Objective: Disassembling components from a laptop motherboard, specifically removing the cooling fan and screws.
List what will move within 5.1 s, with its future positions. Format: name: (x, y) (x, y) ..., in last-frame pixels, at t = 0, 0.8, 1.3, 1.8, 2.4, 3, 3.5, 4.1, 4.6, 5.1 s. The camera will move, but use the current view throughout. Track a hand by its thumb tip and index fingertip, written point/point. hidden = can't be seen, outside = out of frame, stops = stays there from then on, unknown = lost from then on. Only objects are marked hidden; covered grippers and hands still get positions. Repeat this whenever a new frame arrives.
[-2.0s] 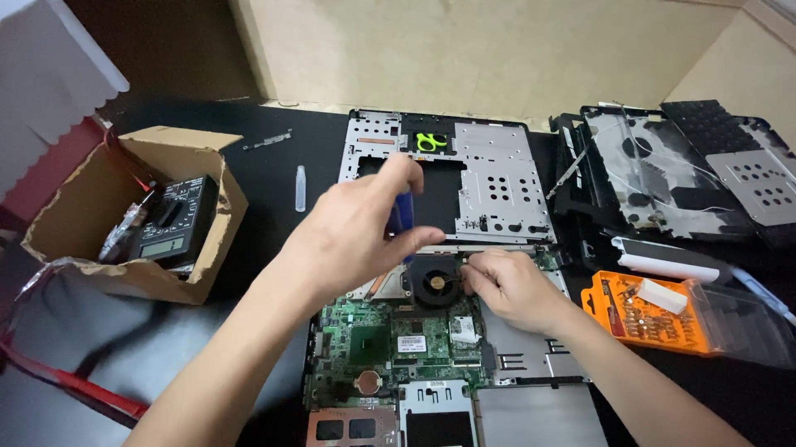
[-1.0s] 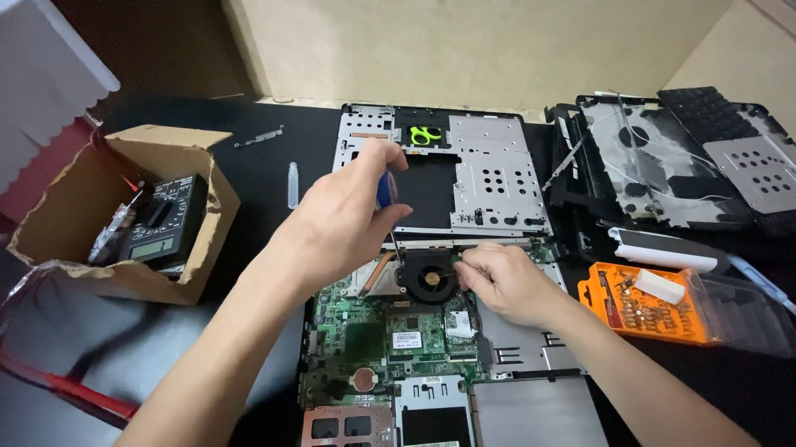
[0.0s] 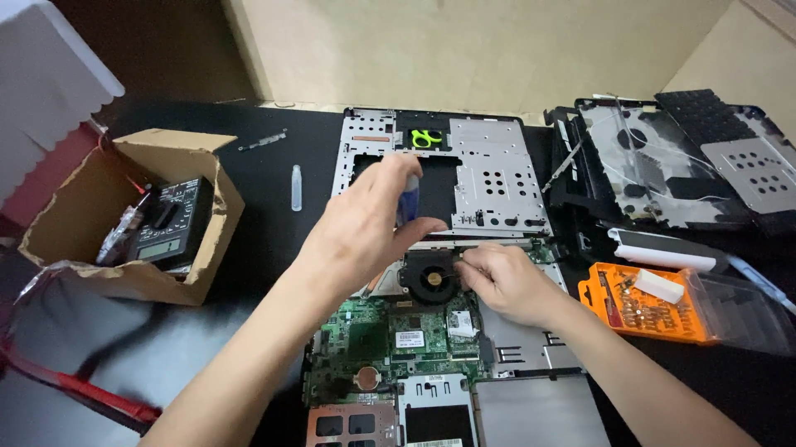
blue-handled screwdriver: (407, 206) (402, 198) (390, 194) (402, 194) (395, 193) (390, 194) (395, 198) (370, 196) (371, 260) (355, 207)
black cooling fan with copper heatsink: (430, 277) (430, 276) (431, 276) (431, 277) (431, 276) (431, 276) (429, 287) stops
left hand: (437, 227)/(415, 176) (422, 223)/(424, 160) (419, 217)/(400, 158) (425, 215)/(418, 157) (424, 211)/(404, 152) (398, 215)/(406, 157) (406, 223)/(412, 164) (373, 201)/(390, 179) (357, 307)/(365, 258) (358, 235)/(347, 211)
right hand: (460, 267)/(475, 285) (463, 267)/(471, 289) (464, 267)/(474, 290) (464, 267)/(472, 289) (462, 266)/(472, 290) (465, 266)/(473, 289) (463, 280)/(480, 305) (456, 286)/(486, 307) (450, 295)/(462, 273) (431, 330)/(432, 248)

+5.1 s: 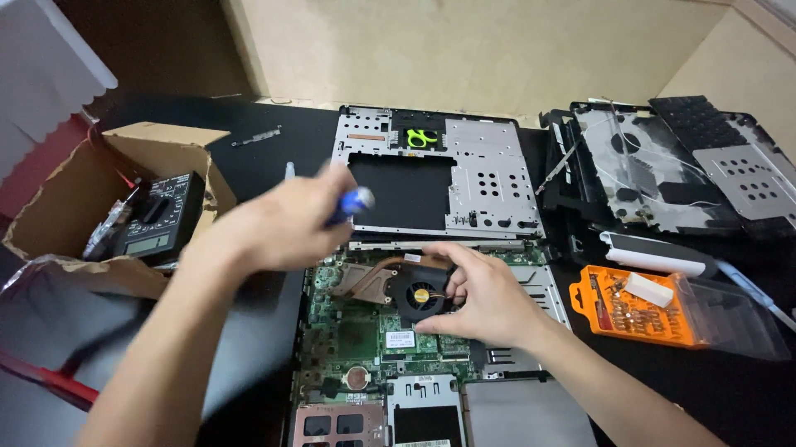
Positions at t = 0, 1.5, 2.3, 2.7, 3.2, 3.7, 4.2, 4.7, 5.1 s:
blue-handled screwdriver: (347, 206) (301, 193) stops
black cooling fan with copper heatsink: (418, 293) (417, 277) (418, 268) stops
left hand: (350, 234)/(339, 210) (310, 210)/(302, 180) (300, 206)/(298, 171) (295, 211)/(301, 175) (290, 208)/(295, 176) (314, 211)/(303, 166) (304, 205)/(309, 168) (309, 205)/(312, 164) (312, 196)/(309, 159)
right hand: (421, 331)/(425, 249) (413, 316)/(421, 245) (410, 306)/(421, 228) (404, 312)/(423, 228) (406, 307)/(422, 228) (405, 307)/(425, 226) (406, 307)/(426, 220) stops

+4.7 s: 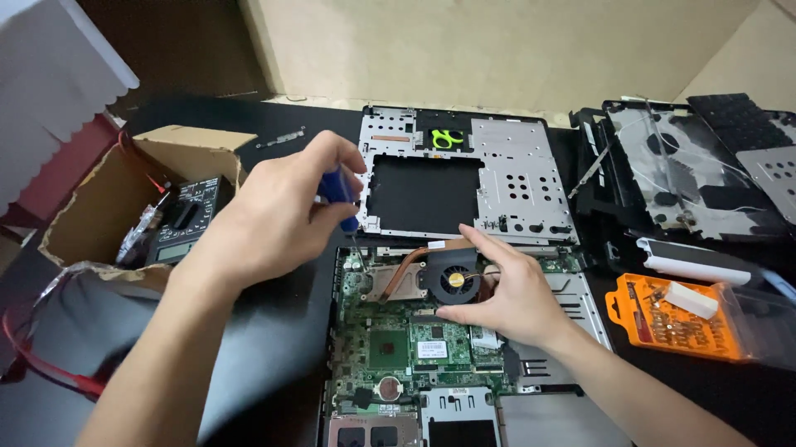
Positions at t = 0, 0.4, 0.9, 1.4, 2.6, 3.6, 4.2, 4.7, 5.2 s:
blue-handled screwdriver: (340, 199) (338, 199) (336, 198) (335, 182) (414, 264) hidden (397, 269) (366, 291) (366, 291)
black cooling fan with copper heatsink: (451, 277) (453, 278) (462, 273) (476, 265) (505, 174) (595, 153) (526, 151) (522, 163) (549, 151)
left hand: (348, 215)/(352, 174) (351, 207)/(350, 168) (344, 213)/(342, 175) (354, 188)/(337, 142) (425, 287)/(423, 260) (441, 374)/(440, 319) (390, 275)/(406, 251) (171, 210)/(150, 216) (150, 200)/(141, 195)
right hand: (442, 316)/(463, 226) (443, 317)/(464, 225) (448, 309)/(469, 223) (462, 304)/(486, 212) (490, 227)/(533, 93) (570, 183)/(617, 119) (513, 174)/(538, 112) (523, 186)/(524, 143) (528, 167)/(545, 111)

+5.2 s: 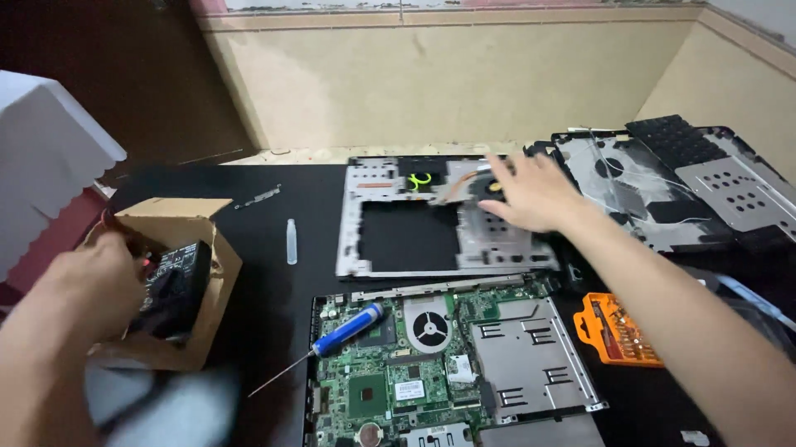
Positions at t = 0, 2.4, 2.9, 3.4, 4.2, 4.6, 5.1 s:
blue-handled screwdriver: (336, 337) (336, 337) (336, 337) (366, 309) (367, 308) (374, 302) (374, 309)
black cooling fan with copper heatsink: (489, 186) (631, 190) stops
small green circuit card with white label: (417, 387) (417, 387) (415, 384) (421, 339) (658, 183) (658, 190) (658, 190)
shiny plastic-wrapped cylindrical device: hidden hidden (138, 261) (125, 281) stops
left hand: (123, 271)/(116, 267) outside/(278, 382) (150, 273)/(148, 263) (399, 384)/(378, 351) (390, 374)/(366, 348) (337, 324)/(351, 310) (327, 334)/(348, 312)
right hand: (476, 202)/(485, 151) (417, 386)/(402, 332) (416, 395)/(432, 373) (439, 334)/(436, 337) (630, 184)/(658, 178) (466, 398)/(458, 339) (464, 388)/(455, 345)

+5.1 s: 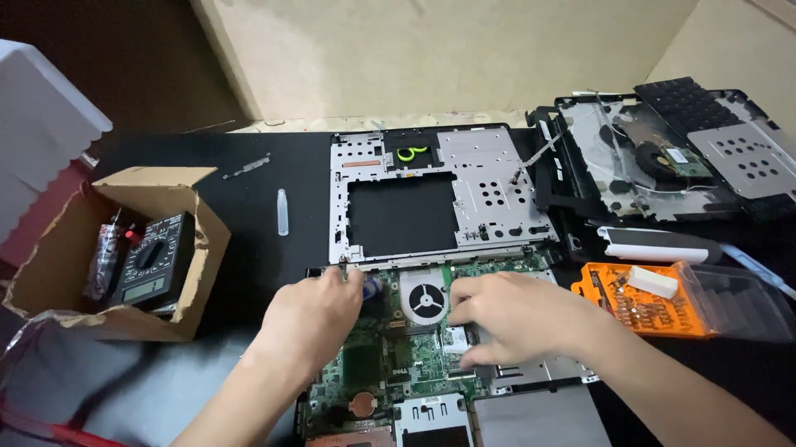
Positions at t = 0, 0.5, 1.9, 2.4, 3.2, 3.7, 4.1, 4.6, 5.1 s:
blue-handled screwdriver: (369, 287) (375, 289) (441, 303) (437, 301) (447, 321) (465, 325) (472, 327) (503, 321) (506, 333)
left hand: (321, 313)/(343, 290) (334, 308)/(349, 291) (438, 320)/(456, 276) (437, 317)/(453, 277) (438, 327)/(456, 297) (460, 344)/(484, 301) (464, 348)/(489, 301) (494, 346)/(517, 299) (484, 352)/(530, 318)
right hand: (462, 368)/(453, 324) (468, 364)/(458, 322) (474, 356)/(464, 327) (473, 360)/(465, 326) (471, 364)/(468, 317) (466, 332)/(482, 320) (473, 315)/(486, 309) (483, 323)/(469, 307) (479, 326)/(479, 310)

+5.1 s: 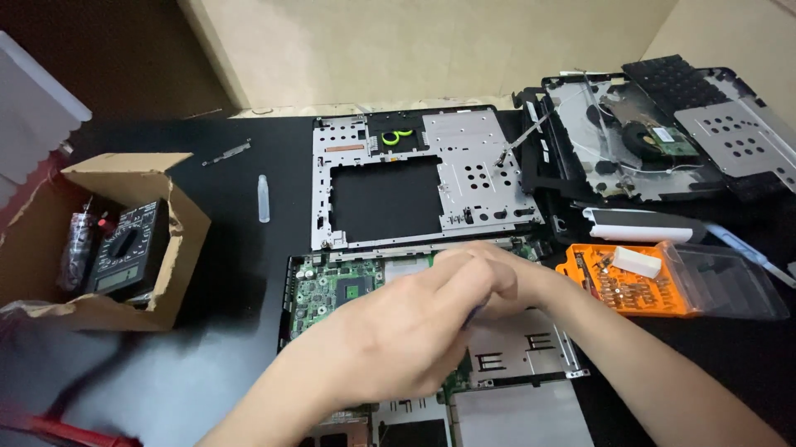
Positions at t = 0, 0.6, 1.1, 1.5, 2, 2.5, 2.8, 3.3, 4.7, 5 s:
blue-handled screwdriver: (475, 313) (456, 302) (470, 302) (473, 305) (481, 320) (473, 331) (487, 322) hidden hidden (462, 312)
left hand: (453, 333)/(499, 296) (448, 313)/(477, 281) (464, 321)/(504, 273) (468, 325)/(509, 262) (486, 333)/(521, 285) (501, 350)/(525, 291) (478, 341)/(531, 288) (488, 340)/(525, 291) (495, 336)/(492, 296) (441, 331)/(486, 286)
right hand: (459, 309)/(459, 293) (477, 351)/(429, 292) (467, 311)/(448, 289) (455, 316)/(433, 278) (479, 325)/(433, 277) (483, 338)/(440, 279) (482, 327)/(422, 276) (477, 344)/(405, 256) (473, 328)/(414, 273) (458, 347)/(451, 317)

